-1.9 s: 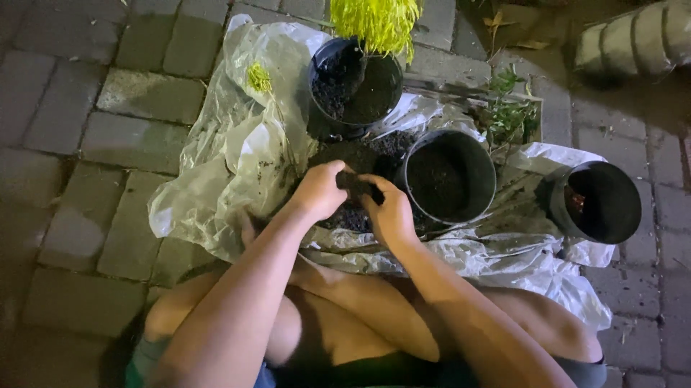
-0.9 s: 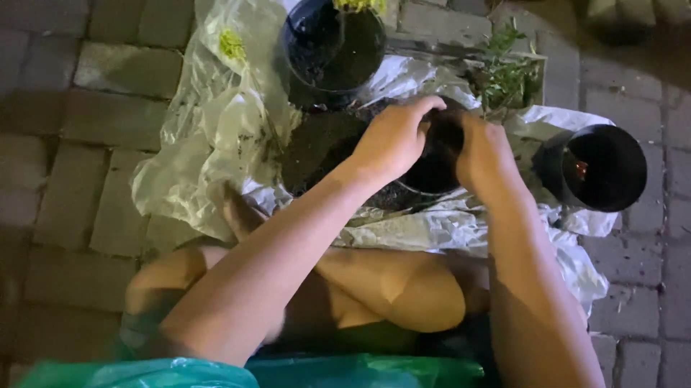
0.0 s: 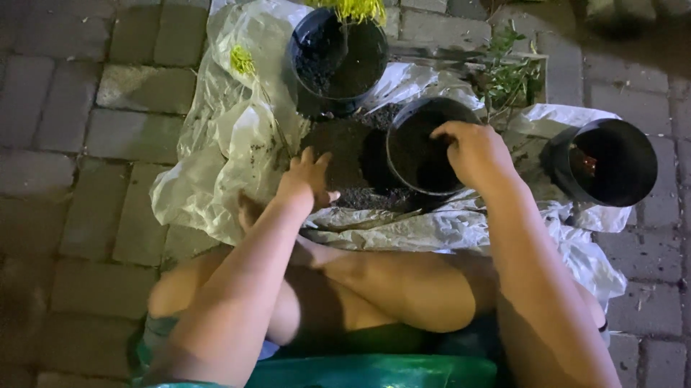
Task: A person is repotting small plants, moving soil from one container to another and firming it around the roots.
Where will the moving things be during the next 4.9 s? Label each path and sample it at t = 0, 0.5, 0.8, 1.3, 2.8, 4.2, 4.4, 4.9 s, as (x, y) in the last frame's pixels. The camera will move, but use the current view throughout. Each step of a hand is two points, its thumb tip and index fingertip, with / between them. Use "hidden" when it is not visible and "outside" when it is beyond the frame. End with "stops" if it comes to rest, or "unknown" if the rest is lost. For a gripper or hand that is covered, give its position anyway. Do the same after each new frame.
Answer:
left hand: (327, 200)/(328, 155) (342, 195)/(340, 173) (323, 186)/(318, 186) (330, 192)/(332, 188) (402, 134)/(415, 109) (332, 174)/(334, 157) (326, 169)/(332, 163) (397, 165)/(409, 124)
right hand: (455, 149)/(438, 140) (357, 181)/(349, 168) (346, 189)/(343, 154) (352, 207)/(345, 195) (466, 143)/(454, 131) (364, 178)/(355, 172) (362, 181)/(352, 175) (410, 168)/(411, 141)

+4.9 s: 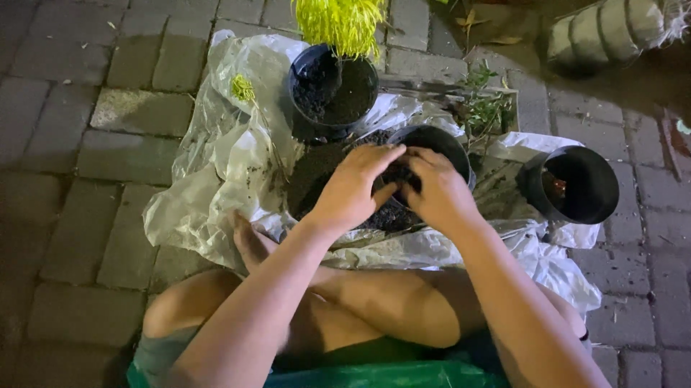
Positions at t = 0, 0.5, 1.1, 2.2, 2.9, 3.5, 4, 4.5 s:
black plastic pot partly filled with soil: (434, 156) (421, 165) (434, 137) stops
left hand: (392, 185)/(402, 149) (359, 201)/(357, 158) (340, 221)/(342, 194) (359, 168)/(373, 150) (396, 142)/(407, 120) (321, 211)/(325, 193) (340, 202)/(349, 192) (397, 146)/(400, 130)
right hand: (402, 188)/(403, 164) (452, 175)/(460, 176) (443, 179)/(460, 210) (391, 169)/(382, 152) (435, 154)/(434, 130) (366, 224)/(355, 214) (360, 208)/(360, 203) (430, 159)/(423, 138)

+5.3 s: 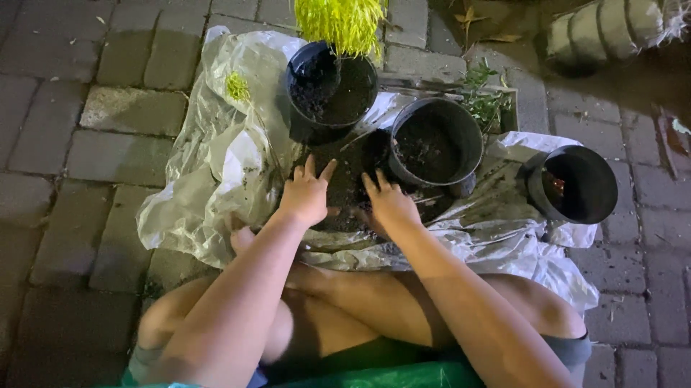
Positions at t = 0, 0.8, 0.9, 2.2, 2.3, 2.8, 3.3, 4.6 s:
left hand: (325, 204)/(331, 160) (339, 194)/(337, 190) (337, 189)/(338, 184) (398, 140)/(407, 122) (384, 144)/(388, 126) (341, 220)/(332, 184) (330, 205)/(346, 194) (349, 181)/(351, 169)
right hand: (379, 209)/(362, 174) (366, 205)/(357, 204) (369, 203)/(356, 198) (434, 153)/(435, 136) (438, 146)/(431, 135) (376, 175)/(378, 167) (356, 221)/(345, 210) (373, 174)/(371, 165)

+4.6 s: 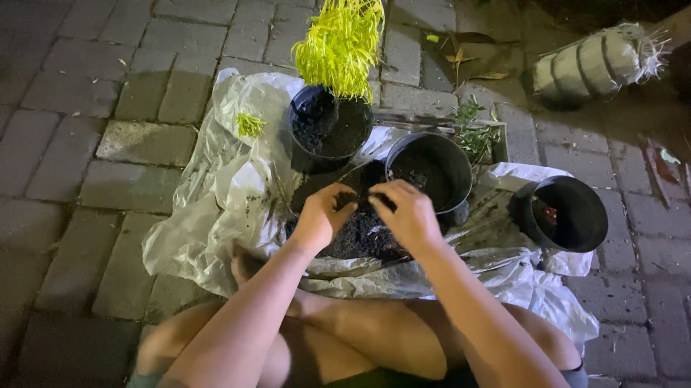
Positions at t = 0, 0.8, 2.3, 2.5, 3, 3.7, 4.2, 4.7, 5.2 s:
black pot with yellow-green plant: (330, 125) (330, 125) (330, 125) (330, 125) (330, 125) (330, 125) (334, 132) (326, 144) (323, 145)
left hand: (351, 207)/(353, 196) (338, 188)/(329, 145) (335, 168)/(325, 159) (335, 175)/(322, 146) (336, 174)/(323, 157) (330, 167)/(313, 160) (332, 174)/(312, 170) (319, 186)/(302, 178) (320, 186)/(301, 177)
right hand: (373, 201)/(372, 193) (403, 184)/(404, 175) (401, 177)/(401, 175) (401, 179)/(401, 176) (402, 180)/(400, 180) (402, 179)/(402, 180) (402, 179)/(402, 179) (406, 182)/(404, 182) (393, 200)/(396, 192)

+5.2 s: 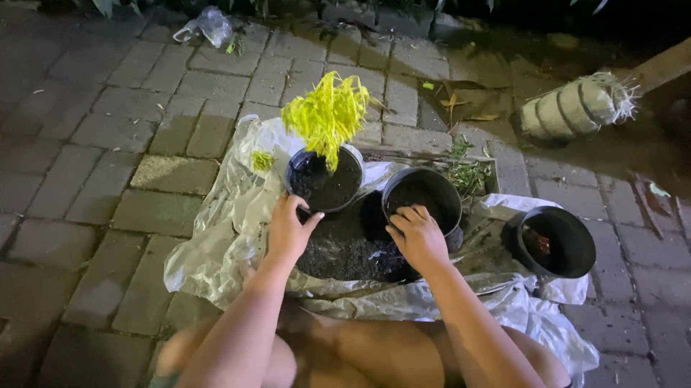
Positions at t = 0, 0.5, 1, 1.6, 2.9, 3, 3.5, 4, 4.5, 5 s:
left hand: (321, 216)/(304, 208) (327, 216)/(316, 200) (340, 276)/(337, 244) (342, 272)/(350, 254) (370, 270)/(365, 247) (368, 268)/(363, 246) (361, 265)/(356, 249) (362, 266)/(350, 257) (343, 263)/(346, 247) (349, 264)/(346, 256)
right hand: (388, 229)/(390, 222) (376, 243)/(379, 230) (385, 273)/(378, 255) (367, 271)/(366, 260) (374, 257)/(372, 246) (375, 258)/(371, 247) (380, 263)/(375, 251) (375, 263)/(370, 254) (373, 266)/(368, 251) (375, 264)/(367, 249)

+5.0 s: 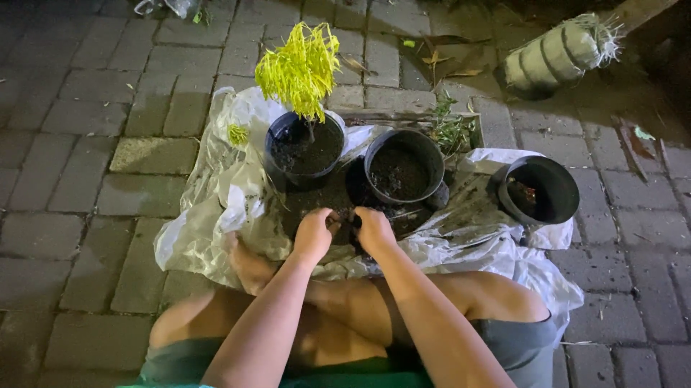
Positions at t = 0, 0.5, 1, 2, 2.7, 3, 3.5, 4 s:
left hand: (338, 227)/(335, 220) (338, 222)/(339, 214) (342, 219)/(342, 212) (339, 210)/(342, 203) (340, 209)/(342, 204) (342, 205)/(343, 196) (333, 221)/(320, 203) (304, 175)/(297, 158)
right hand: (364, 226)/(355, 213) (354, 216)/(351, 210) (355, 217)/(348, 210) (354, 208)/(352, 200) (345, 209)/(346, 202) (346, 208)/(345, 202) (376, 184)/(376, 176) (317, 176)/(311, 161)

